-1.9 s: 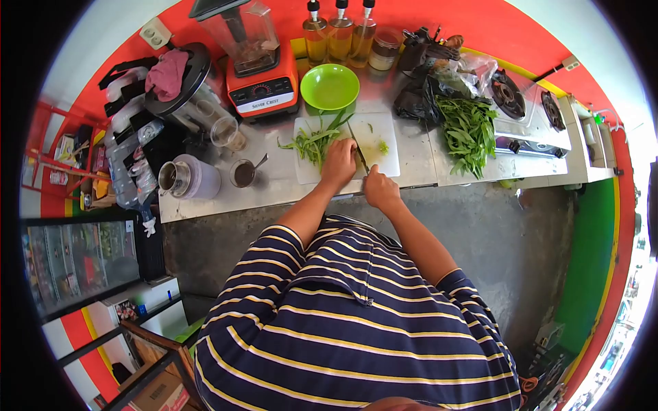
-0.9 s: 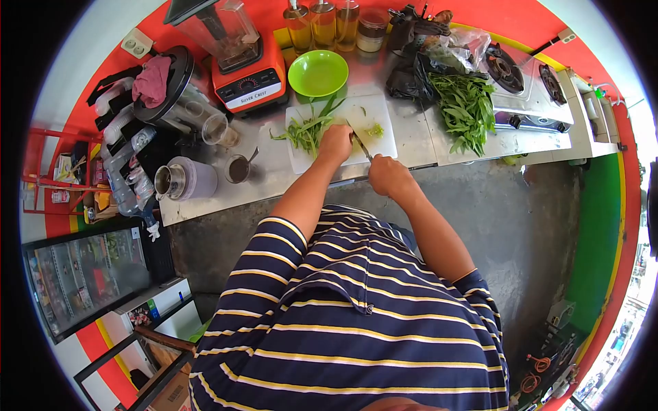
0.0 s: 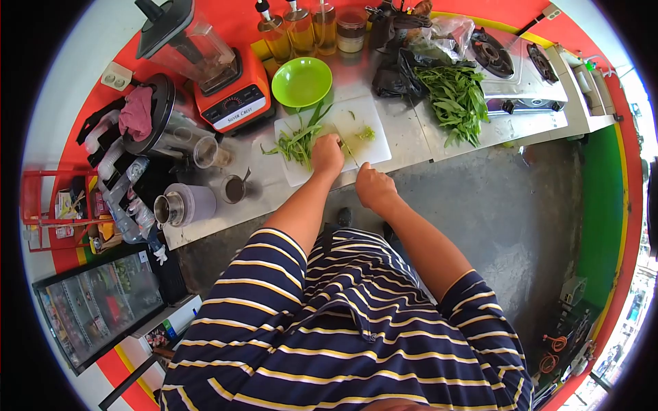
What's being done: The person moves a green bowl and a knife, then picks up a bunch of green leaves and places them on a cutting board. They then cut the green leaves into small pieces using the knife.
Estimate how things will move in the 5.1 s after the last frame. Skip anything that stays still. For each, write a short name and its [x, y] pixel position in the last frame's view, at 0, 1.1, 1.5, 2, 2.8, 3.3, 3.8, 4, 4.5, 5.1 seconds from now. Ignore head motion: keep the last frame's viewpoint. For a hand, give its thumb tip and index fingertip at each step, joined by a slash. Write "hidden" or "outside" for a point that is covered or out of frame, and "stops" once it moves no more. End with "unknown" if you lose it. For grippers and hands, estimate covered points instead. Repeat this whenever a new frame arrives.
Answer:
kitchen knife: [352, 154] [348, 154] [348, 155] [347, 155] [347, 155] [345, 155] [344, 154] [352, 147] [367, 144] [368, 132]
left hand: [335, 143]/[338, 142] [335, 145]/[338, 142] [336, 147]/[338, 144] [336, 145]/[336, 143] [334, 146]/[336, 144] [333, 145]/[335, 143] [333, 151]/[334, 147] [331, 158]/[328, 150] [316, 175]/[311, 169] [309, 183]/[305, 177]
right hand: [366, 176]/[369, 171] [364, 189]/[368, 180] [363, 187]/[367, 177] [363, 187]/[366, 178] [367, 189]/[370, 177] [362, 185]/[366, 173] [363, 185]/[365, 176] [372, 176]/[376, 168] [388, 172]/[390, 160] [380, 158]/[383, 153]

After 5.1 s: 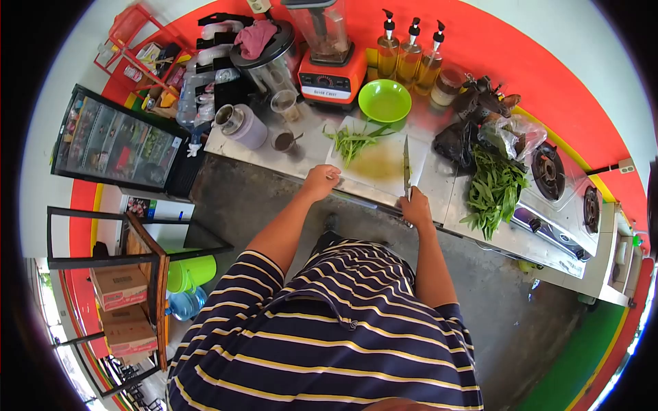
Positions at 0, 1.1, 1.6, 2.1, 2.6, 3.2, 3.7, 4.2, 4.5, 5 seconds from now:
kitchen knife: [407, 170] [419, 170] [404, 167] [394, 174] [396, 174] [390, 169] stops
pale green stalk: hidden [346, 159] [376, 167] [382, 171] stops
left hand: [339, 175]/[339, 169] [344, 168]/[341, 165] [360, 170]/[360, 165] [373, 172]/[381, 166] stops
right hand: [403, 195]/[408, 193] [405, 196]/[411, 197] [397, 194]/[405, 193] [395, 201]/[404, 199] [398, 200]/[406, 198] [393, 198]/[397, 198] [392, 193]/[396, 193] [391, 190]/[397, 186] stops

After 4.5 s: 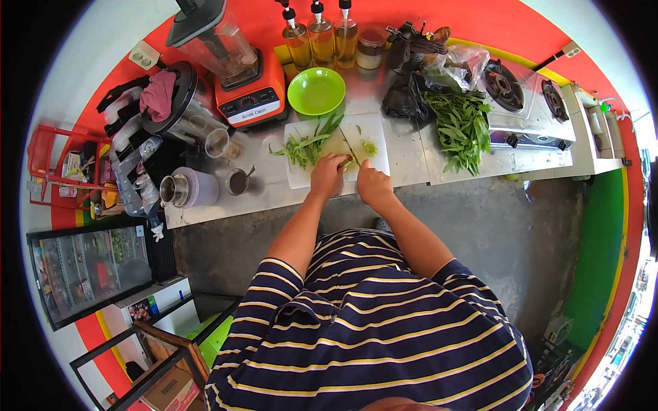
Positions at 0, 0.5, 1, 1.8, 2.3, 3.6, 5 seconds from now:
left hand: [343, 168]/[349, 158] [343, 165]/[347, 157] [344, 167]/[344, 159] [342, 166]/[343, 160] [344, 167]/[345, 160] [341, 168]/[343, 165] [339, 168]/[337, 166]

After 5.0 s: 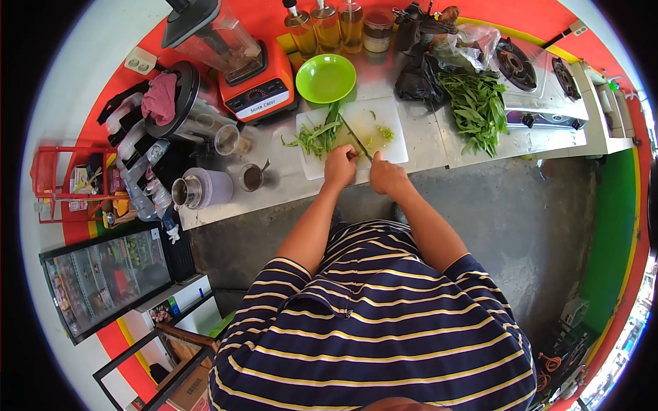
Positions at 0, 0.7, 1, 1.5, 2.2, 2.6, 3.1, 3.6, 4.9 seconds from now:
kitchen knife: [359, 143] [372, 135] [386, 128] [373, 128] [371, 129] stops
pale green stalk: [356, 155] [359, 155] [368, 139] [375, 138] [374, 138] [372, 138] [371, 139] stops
left hand: [356, 156]/[353, 154] [356, 154]/[355, 152] [366, 141]/[367, 138] [368, 137]/[372, 136] [368, 137]/[370, 136] [370, 138]/[371, 136] [368, 139]/[368, 136] [367, 142]/[360, 141] [367, 143]/[363, 139]
right hand: [377, 174]/[381, 162] [386, 167]/[390, 158] [396, 159]/[402, 151] [384, 156]/[389, 148] [384, 158]/[387, 148] [385, 158]/[388, 148] [385, 162]/[388, 154] [384, 160]/[388, 150] [376, 160]/[388, 155]

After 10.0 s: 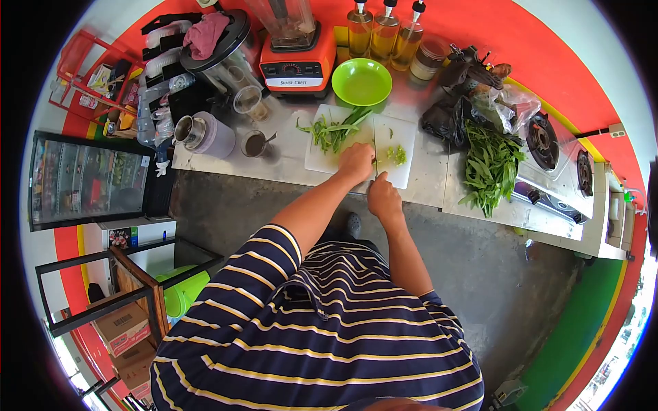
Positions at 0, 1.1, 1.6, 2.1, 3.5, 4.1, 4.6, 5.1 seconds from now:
kitchen knife: [375, 154] [373, 155] [373, 150] [371, 152] [370, 148] [368, 151] [379, 146] [382, 171]
left hand: [366, 157]/[369, 158] [366, 162]/[368, 162] [362, 159]/[366, 158] [361, 160]/[365, 158] [363, 159]/[365, 157] [362, 159]/[365, 156] [346, 161]/[350, 158] [333, 147]/[338, 137]
right hand: [373, 181]/[382, 179] [372, 182]/[381, 179] [371, 177]/[381, 175] [372, 179]/[379, 175] [371, 179]/[378, 172] [368, 186]/[374, 179] [380, 177]/[390, 174] [396, 196]/[400, 192]

